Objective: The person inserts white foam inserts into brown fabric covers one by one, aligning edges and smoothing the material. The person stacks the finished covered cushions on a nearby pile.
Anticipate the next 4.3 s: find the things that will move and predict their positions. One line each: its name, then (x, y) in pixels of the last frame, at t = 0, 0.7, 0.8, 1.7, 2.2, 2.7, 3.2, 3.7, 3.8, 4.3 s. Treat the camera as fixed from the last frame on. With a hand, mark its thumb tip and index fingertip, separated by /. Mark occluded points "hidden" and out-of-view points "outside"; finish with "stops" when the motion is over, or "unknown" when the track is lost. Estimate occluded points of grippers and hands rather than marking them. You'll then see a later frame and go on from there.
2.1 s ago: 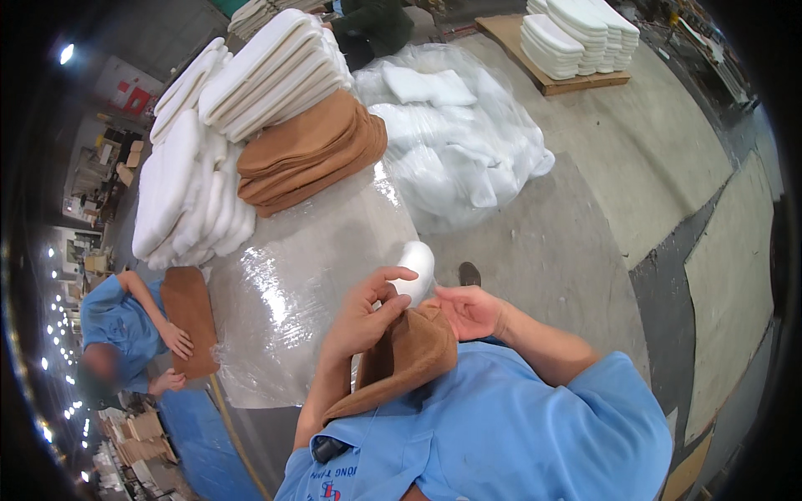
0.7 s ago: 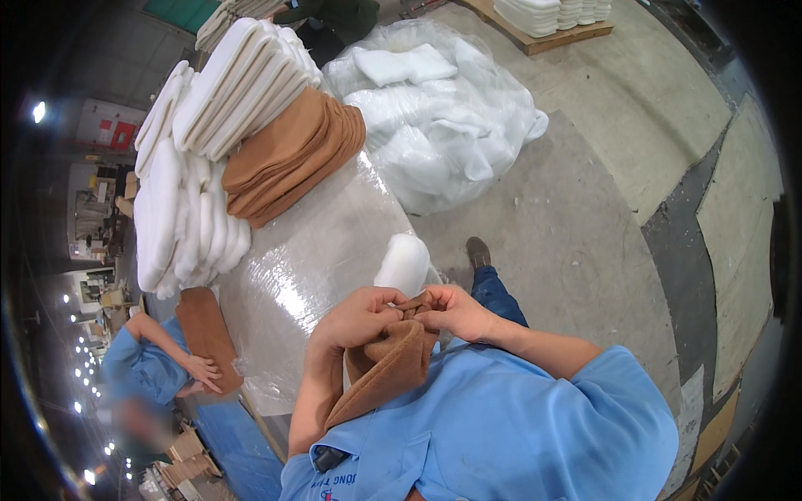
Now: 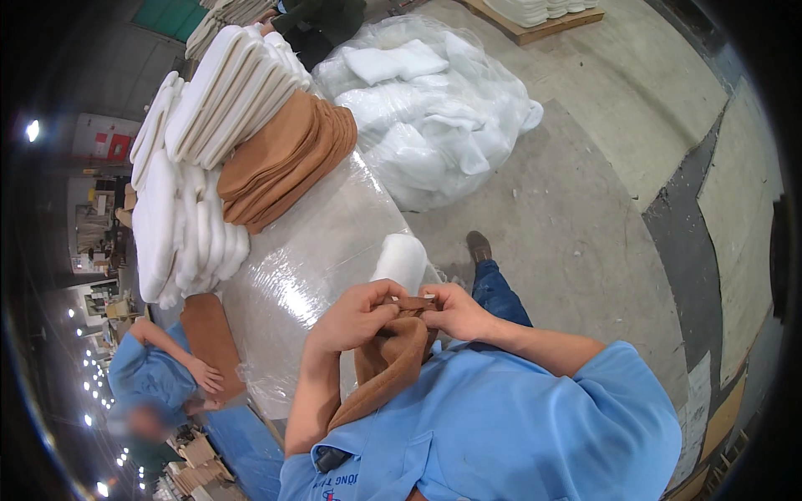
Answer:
brown fabric cover: (388, 357) (389, 347) (388, 346) (393, 346) (389, 349) (389, 343) (384, 342) (382, 328) (376, 320) (374, 290)
white foam insert: (400, 264) (404, 255) (402, 254) (401, 252) (400, 252) (401, 249) (399, 250) (403, 242) (401, 239) (405, 226)
left hand: (396, 309)/(407, 303) (409, 295)/(403, 298) (412, 300)/(404, 299) (415, 306)/(393, 296) (405, 306)/(386, 299) (407, 284)/(395, 285) (403, 299)/(389, 295) (404, 276)/(396, 270) (406, 266)/(397, 259) (410, 232)/(406, 245)
right hand: (418, 318)/(423, 317) (419, 300)/(423, 296) (418, 300)/(426, 297) (421, 299)/(432, 297) (419, 302)/(426, 297) (416, 294)/(427, 286) (416, 296)/(428, 286) (415, 280)/(426, 275) (415, 273)/(424, 271) (417, 238)/(418, 246)

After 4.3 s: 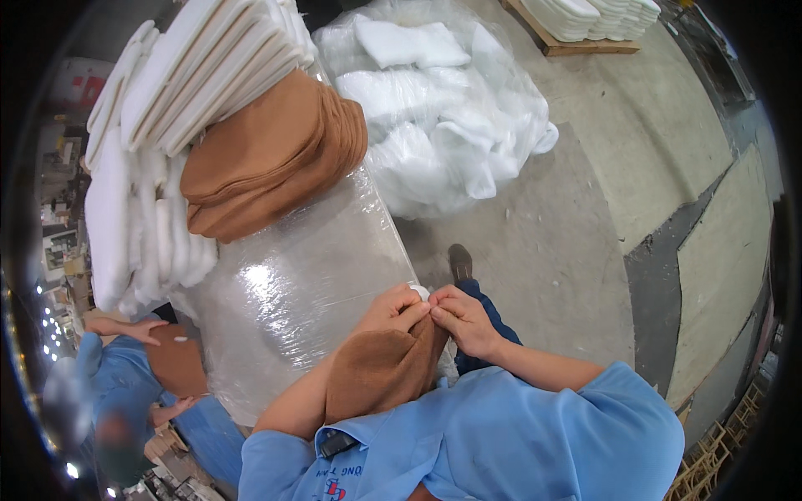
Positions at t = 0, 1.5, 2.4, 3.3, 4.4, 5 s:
brown fabric cover: (380, 366) (443, 372) (434, 385) (399, 375) (398, 340) (448, 335)
white foam insert: (419, 293) (433, 328) (411, 334) (350, 408) hidden (425, 257)
left hand: (426, 306)/(418, 316) (459, 281)/(454, 292) (392, 385)/(391, 390) (397, 402)/(394, 385) (379, 307)/(389, 297) (395, 277)/(409, 279)
right hand: (433, 312)/(429, 316) (434, 319)/(426, 316) (450, 301)/(444, 306) (374, 370)/(384, 354) (425, 261)/(408, 263) (442, 335)/(431, 321)

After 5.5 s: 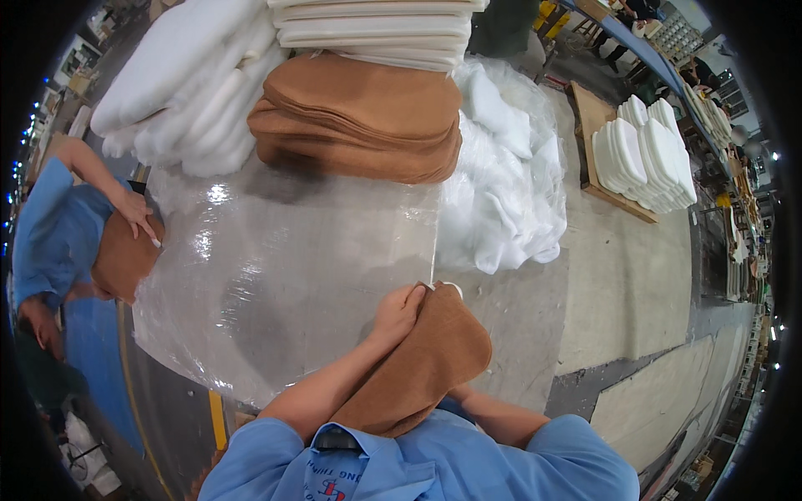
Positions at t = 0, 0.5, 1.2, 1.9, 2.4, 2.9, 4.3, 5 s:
brown fabric cover: (420, 363) (427, 384) (442, 383) (446, 378) (452, 368) (420, 373) (459, 366) (433, 368)
white foam insert: (451, 288) (440, 301) (453, 303) (450, 294) (451, 294) (441, 297) (457, 292) hidden
left hand: (421, 287)/(422, 296) (440, 312)/(434, 312) (456, 309)/(445, 317) (452, 304)/(444, 307) (449, 295)/(439, 304) (416, 300)/(414, 305) (447, 290)/(442, 305) (404, 337)/(392, 341)
right hand: (426, 354)/(424, 334) (454, 296)/(457, 300) (469, 295)/(473, 304) (468, 296)/(474, 296) (460, 293)/(466, 298) (462, 312)/(446, 327) (465, 292)/(468, 298) (456, 282)/(460, 283)

